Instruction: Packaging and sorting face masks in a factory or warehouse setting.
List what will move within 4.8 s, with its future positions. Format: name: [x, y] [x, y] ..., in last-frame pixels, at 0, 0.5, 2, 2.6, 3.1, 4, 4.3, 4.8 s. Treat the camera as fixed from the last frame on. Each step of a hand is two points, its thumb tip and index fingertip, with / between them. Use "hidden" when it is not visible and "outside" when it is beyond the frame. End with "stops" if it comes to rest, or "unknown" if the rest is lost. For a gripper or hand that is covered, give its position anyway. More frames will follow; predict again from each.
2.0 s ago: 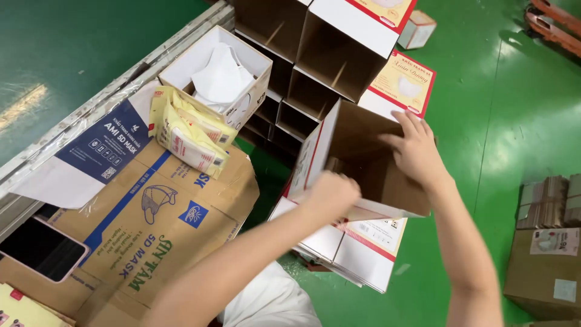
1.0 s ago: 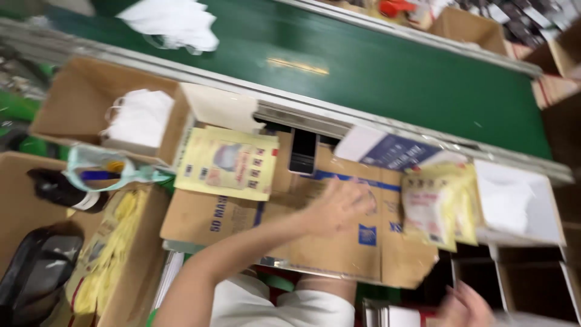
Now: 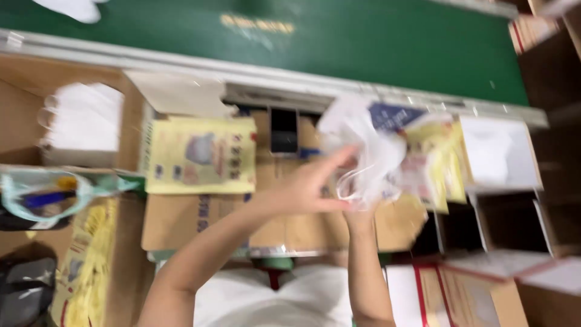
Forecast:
stack of white masks: [363, 154] [323, 201] [308, 197] [332, 236] hidden hidden hidden hidden
yellow mask pouch: [202, 154] [202, 154] [271, 160] [308, 229] [290, 243] [309, 244] [328, 201] [412, 159]
left hand: [339, 197]/[347, 146] [315, 212]/[310, 166] [284, 198]/[282, 189] [307, 233]/[309, 211] [314, 230]/[301, 221] [323, 233]/[323, 219] [328, 193]/[330, 186] [421, 192]/[411, 156]
right hand: [339, 187]/[354, 169] [308, 217]/[337, 182] [322, 205]/[325, 191] [338, 230]/[343, 211] [326, 244]/[321, 229] [336, 236]/[336, 234] [410, 219]/[427, 216] [421, 200]/[439, 192]

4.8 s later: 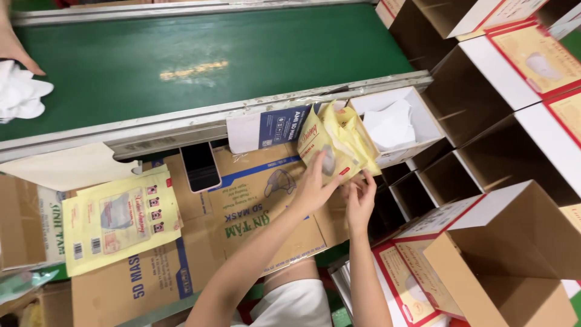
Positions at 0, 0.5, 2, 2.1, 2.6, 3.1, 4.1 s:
left hand: [341, 177]/[322, 148] [347, 196]/[342, 165] [208, 254]/[207, 250] [206, 254]/[205, 250] [202, 258]/[200, 254] stops
right hand: [349, 184]/[362, 171] [339, 187]/[346, 179] [251, 232]/[252, 230] stops

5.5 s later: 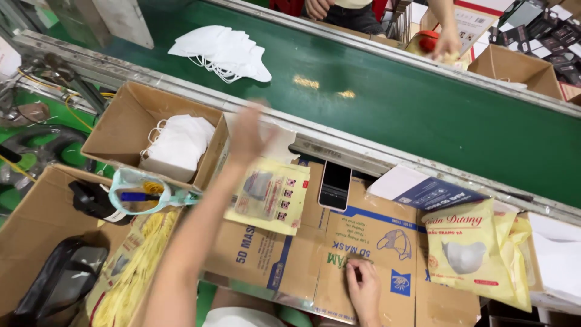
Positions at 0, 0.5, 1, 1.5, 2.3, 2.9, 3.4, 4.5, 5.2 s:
stack of white masks: [222, 52] [269, 63] [391, 250] [370, 267] [361, 257] [367, 259] [347, 255] hidden hidden
yellow mask pouch: [268, 194] [268, 194] [268, 194] [268, 194] [268, 194] [259, 193] [343, 218] [312, 297] [326, 274]
left hand: [276, 129]/[262, 108] [289, 81]/[290, 66] [368, 263]/[372, 201] [358, 286]/[356, 231] [296, 218]/[296, 213] [294, 209]/[283, 199] [322, 244]/[322, 239] [355, 290]/[348, 281] [338, 250]/[336, 257]
right hand: [349, 265]/[351, 263] [349, 265]/[350, 265] [379, 269]/[386, 254] [353, 283]/[394, 256] [363, 271]/[372, 264] [372, 270]/[376, 261] [356, 265]/[367, 249] [345, 310]/[340, 291] [370, 294]/[373, 278]

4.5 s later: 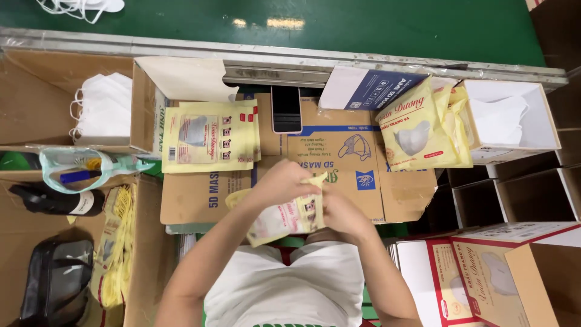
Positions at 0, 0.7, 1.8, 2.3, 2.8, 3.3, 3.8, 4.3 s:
yellow mask pouch: [281, 211] [293, 188] [398, 139] [395, 124] stops
bundle of yellow pouches: hidden hidden hidden hidden [108, 243] [101, 241] [101, 238] [95, 228]
left hand: [315, 190]/[308, 186] [292, 161]/[294, 168] [395, 144]/[386, 128] [343, 163]/[335, 137] [104, 255]/[105, 252] [112, 241]/[111, 248] [114, 241]/[113, 244] [96, 240]/[101, 243]
right hand: [314, 211]/[305, 196] [333, 190]/[332, 176] [413, 167]/[420, 166] [366, 182]/[370, 180] [287, 174]/[287, 168] [283, 172]/[281, 168] [286, 176]/[285, 171] [287, 177]/[285, 174]

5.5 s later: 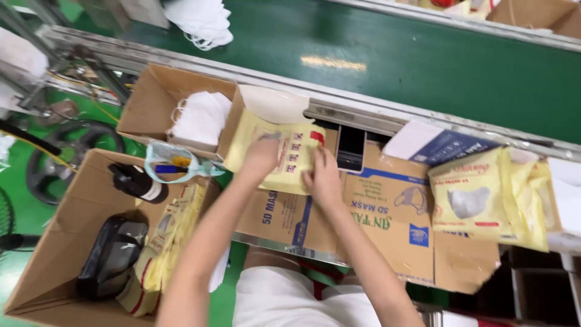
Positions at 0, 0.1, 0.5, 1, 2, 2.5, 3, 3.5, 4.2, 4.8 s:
stack of white masks: [202, 20] [202, 20] [202, 20] [202, 20] [321, 46] [460, 182] [472, 185] [460, 181] [387, 211] [376, 203]
single white mask: hidden hidden hidden hidden [283, 26] [283, 26] [309, 56] [425, 133] hidden hidden
left hand: [275, 150]/[274, 151] [273, 155]/[270, 156] [263, 138]/[262, 140] [180, 154]/[180, 149] [322, 68]/[325, 65] [360, 97]/[361, 73] [332, 80]/[320, 70] [397, 145]/[393, 143] [372, 229]/[375, 188] [364, 217]/[361, 200]
right hand: [303, 173]/[312, 152] [295, 183]/[291, 161] [281, 187]/[271, 166] [286, 183]/[275, 167] [370, 216]/[370, 208] [445, 192]/[466, 184] [454, 201]/[476, 193] [430, 199]/[444, 196] [365, 234]/[398, 203] [379, 221]/[387, 205]

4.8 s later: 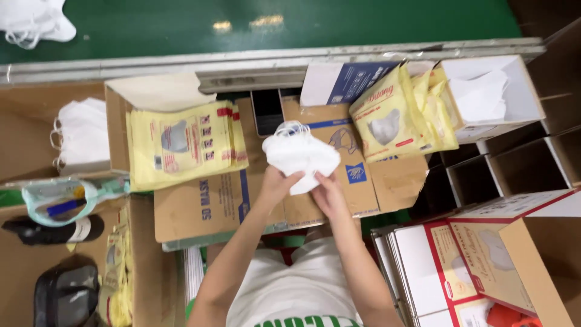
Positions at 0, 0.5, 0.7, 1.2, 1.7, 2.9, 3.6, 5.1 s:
stack of white masks: [301, 158] [309, 166] [310, 168] [312, 172] [318, 180] [307, 207] [321, 211] [335, 177]
yellow mask pouch: [182, 144] [182, 144] [182, 144] [182, 144] [182, 144] [182, 144] [182, 144] [279, 155]
left hand: [301, 174]/[294, 159] [287, 167]/[288, 155] [293, 168]/[292, 162] [285, 181]/[279, 172] [273, 179]/[270, 175] [298, 193]/[303, 186] [275, 186]/[274, 180] [302, 176]/[296, 157]
right hand: [315, 173]/[320, 155] [315, 174]/[320, 165] [314, 174]/[318, 167] [319, 181]/[324, 171] [330, 191]/[332, 181] [327, 212]/[324, 199] [345, 226]/[343, 207] [336, 178]/[350, 163]

